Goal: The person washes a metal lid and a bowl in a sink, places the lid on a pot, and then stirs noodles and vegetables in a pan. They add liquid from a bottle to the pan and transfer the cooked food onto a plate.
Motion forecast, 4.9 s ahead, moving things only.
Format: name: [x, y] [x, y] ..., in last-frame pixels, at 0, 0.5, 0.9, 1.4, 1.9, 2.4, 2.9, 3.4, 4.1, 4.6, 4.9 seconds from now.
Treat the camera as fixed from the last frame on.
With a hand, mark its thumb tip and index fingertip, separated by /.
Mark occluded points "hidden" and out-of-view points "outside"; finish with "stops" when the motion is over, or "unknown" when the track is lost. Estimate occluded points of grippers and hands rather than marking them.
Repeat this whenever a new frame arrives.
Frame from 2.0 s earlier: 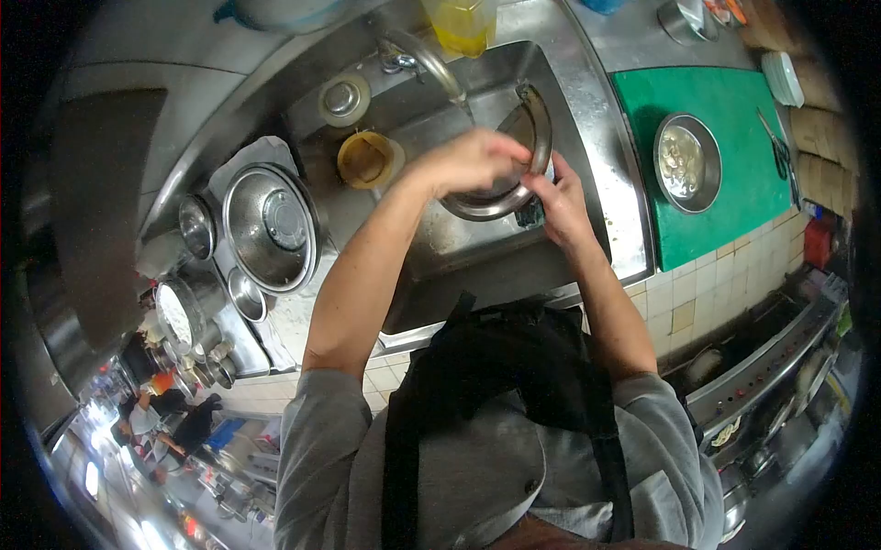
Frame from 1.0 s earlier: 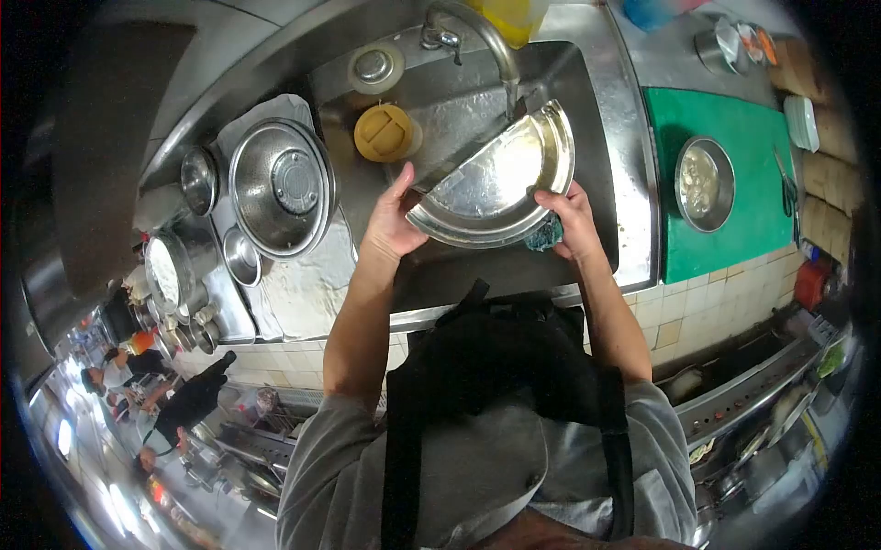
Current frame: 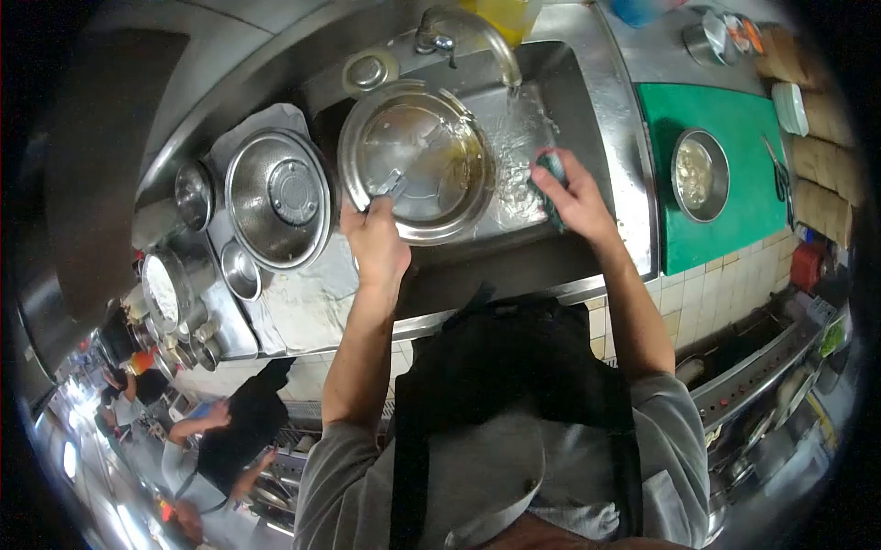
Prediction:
hinged round metal lid: [416, 162] [439, 178] [410, 162] [445, 180] [439, 179] [406, 187] [398, 189] [404, 170] [412, 158] [543, 133] [521, 147]
blue and green sponge: [551, 183] [415, 154] [433, 186] [407, 136] [405, 133] [447, 103] [492, 136] [472, 208] [449, 185] [541, 113] [529, 128]
left hand: [390, 195]/[374, 165] [409, 205]/[395, 165] [387, 197]/[374, 169] [409, 202]/[403, 180] [402, 214]/[396, 179] [371, 231]/[360, 197] [361, 236]/[352, 220] [380, 210]/[363, 180] [382, 175]/[373, 153] [533, 82]/[527, 93] [489, 101]/[494, 104]
right hand: [531, 174]/[536, 154] [431, 193]/[406, 161] [443, 200]/[429, 178] [422, 161]/[408, 135] [421, 154]/[399, 131] [446, 113]/[434, 89] [492, 129]/[486, 117] [473, 220]/[462, 196] [455, 196]/[444, 171] [530, 118]/[543, 94] [525, 139]/[533, 116]

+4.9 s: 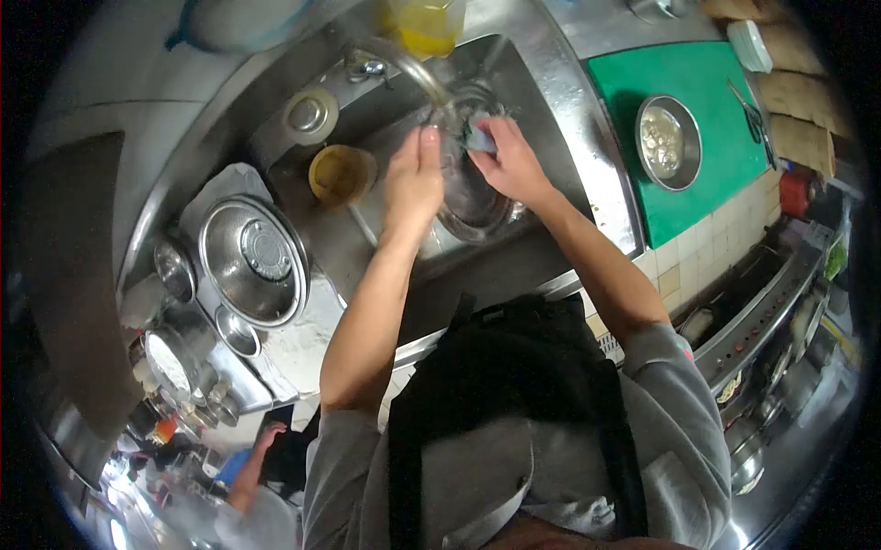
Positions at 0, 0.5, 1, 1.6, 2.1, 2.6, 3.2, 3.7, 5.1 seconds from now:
hinged round metal lid: [471, 165] [390, 182] [413, 204] [486, 146] [477, 157] [408, 167] [461, 162] [522, 158] [470, 187]
blue and green sponge: [479, 136] [442, 164] [496, 119] [516, 16] stops
left hand: [427, 127]/[435, 125] [316, 191]/[340, 176] [362, 188]/[372, 186] [497, 82]/[492, 90] [479, 94]/[472, 98] [373, 147]/[370, 135] [470, 160]/[437, 125] [468, 107]/[461, 106] [466, 115]/[444, 115]
right hand: [477, 150]/[480, 125] [457, 183]/[441, 161] [497, 135]/[494, 107] [535, 99]/[550, 71] [595, 222]/[618, 199] [415, 114]/[420, 105] [498, 142]/[483, 129] [606, 164]/[593, 151] [543, 166]/[529, 161]

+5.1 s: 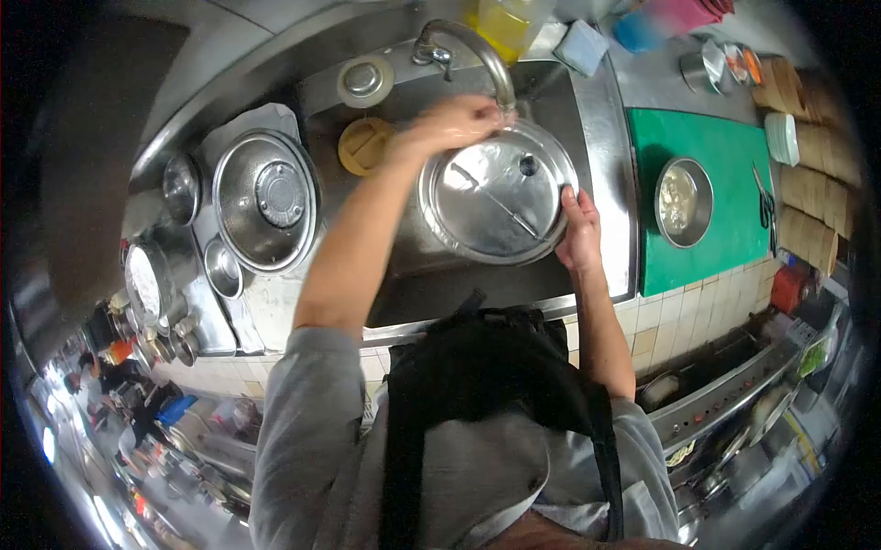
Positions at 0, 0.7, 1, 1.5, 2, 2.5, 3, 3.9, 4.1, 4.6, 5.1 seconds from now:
hinged round metal lid: [498, 190] [436, 200] [415, 235] [337, 348] [356, 436] [339, 441] [369, 458] [290, 499] [271, 492] [185, 461] [162, 444]
metal faucet handle: [440, 58] [440, 58] [440, 56] [417, 85] [433, 81] [424, 82] [424, 82] hidden hidden hidden hidden
left hand: [516, 123]/[493, 119] [384, 180]/[399, 170] [371, 237]/[384, 224] [337, 295]/[355, 269] [345, 380]/[353, 351] [324, 384]/[330, 356] [337, 416]/[339, 387] [283, 488]/[281, 474] [261, 472]/[263, 461] [205, 469]/[200, 456] [186, 449]/[183, 444]
right hand: [569, 189]/[557, 182] [447, 104]/[446, 92] [442, 68]/[454, 57] [414, 116]/[414, 116] [431, 78]/[436, 75] [435, 64]/[429, 78] [485, 196]/[456, 190] [279, 444]/[281, 428] [269, 450]/[270, 443] [187, 421]/[187, 421] [170, 417]/[172, 411]

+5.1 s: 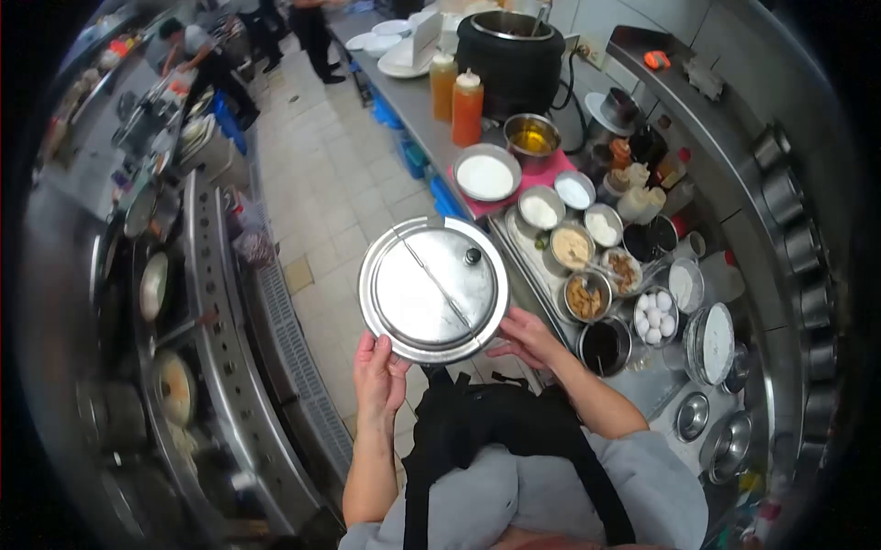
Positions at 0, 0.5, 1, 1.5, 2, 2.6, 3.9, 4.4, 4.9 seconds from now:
hinged round metal lid: [434, 290] [484, 133] [510, 28] outside outside [494, 1] [461, 10] hidden hidden
left hand: [383, 336]/[384, 316] [436, 152]/[450, 150] [470, 41]/[481, 40] [469, 7]/[474, 5] [469, 11]/[474, 10] [471, 14]/[469, 11] [312, 226]/[297, 221] [247, 295]/[242, 293] [231, 370]/[227, 371]
right hand: [502, 321]/[489, 308] [550, 233]/[536, 226] [566, 92]/[564, 88] [542, 26]/[540, 27] [535, 31]/[532, 33] [535, 33]/[537, 44] [449, 89]/[449, 102] [287, 164]/[291, 176] [248, 222]/[255, 230]

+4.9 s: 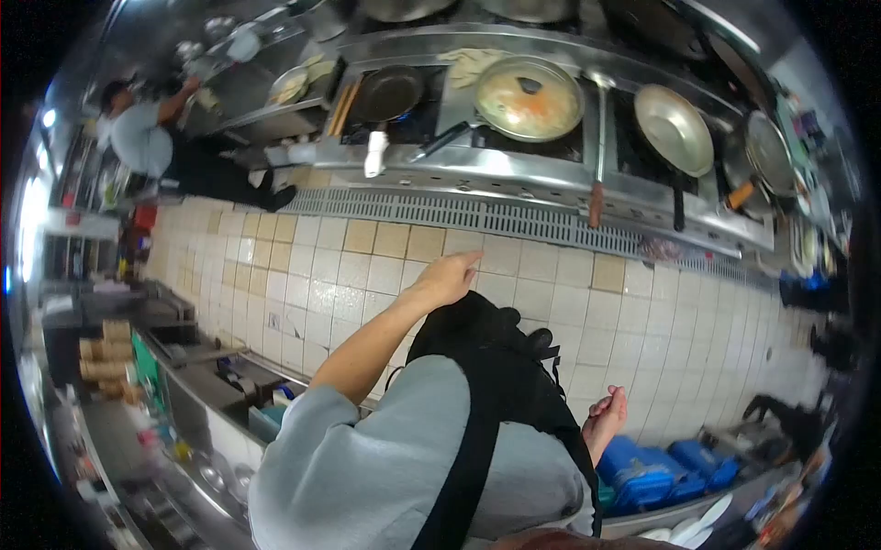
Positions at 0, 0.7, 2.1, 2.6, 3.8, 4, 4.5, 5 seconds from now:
steel mixing bowl: [289, 87] [289, 87] [287, 86] [291, 74] [373, 56] [370, 51] stops
battered shredded vegetable mixture: [290, 89] [290, 89] [282, 86] [286, 73] [370, 81] [362, 86] stops
left hand: [472, 271]/[480, 254] [382, 360]/[393, 372] [275, 98]/[278, 100] [274, 88]/[283, 83] [353, 55]/[368, 34] [349, 47]/[361, 28] [337, 53]/[352, 33] [339, 52]/[352, 32]
right hand: [625, 389]/[611, 389] [531, 287]/[540, 270] [470, 208]/[485, 210] [375, 100]/[384, 97] [375, 97]/[376, 86] [369, 82]/[373, 75] [353, 68]/[352, 57] [368, 64]/[372, 54]

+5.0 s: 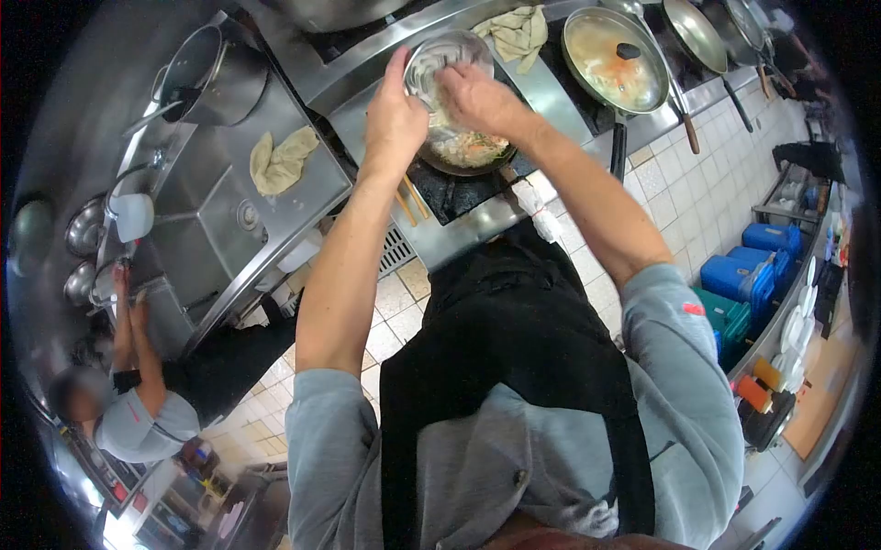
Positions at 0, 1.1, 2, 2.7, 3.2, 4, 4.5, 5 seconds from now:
steel mixing bowl: [449, 74] [405, 67] [368, 82] [350, 94] [351, 96] [325, 102] [337, 298] [470, 534]
battered shredded vegetable mixture: [465, 142] [458, 128] [455, 128] [457, 127] [456, 125] [457, 125] stops
left hand: [408, 98]/[407, 53] [370, 88]/[355, 49] [340, 108]/[313, 66] [326, 116]/[303, 75] [324, 126]/[306, 95] [303, 139]/[290, 112] [353, 339]/[322, 324] [495, 526]/[484, 535]
right hand: [450, 97]/[442, 77] [490, 134]/[475, 125] [483, 127]/[462, 114] [508, 154]/[489, 151] [495, 139]/[472, 134] [489, 134]/[465, 128] [480, 123]/[455, 116] [471, 353]/[457, 349]

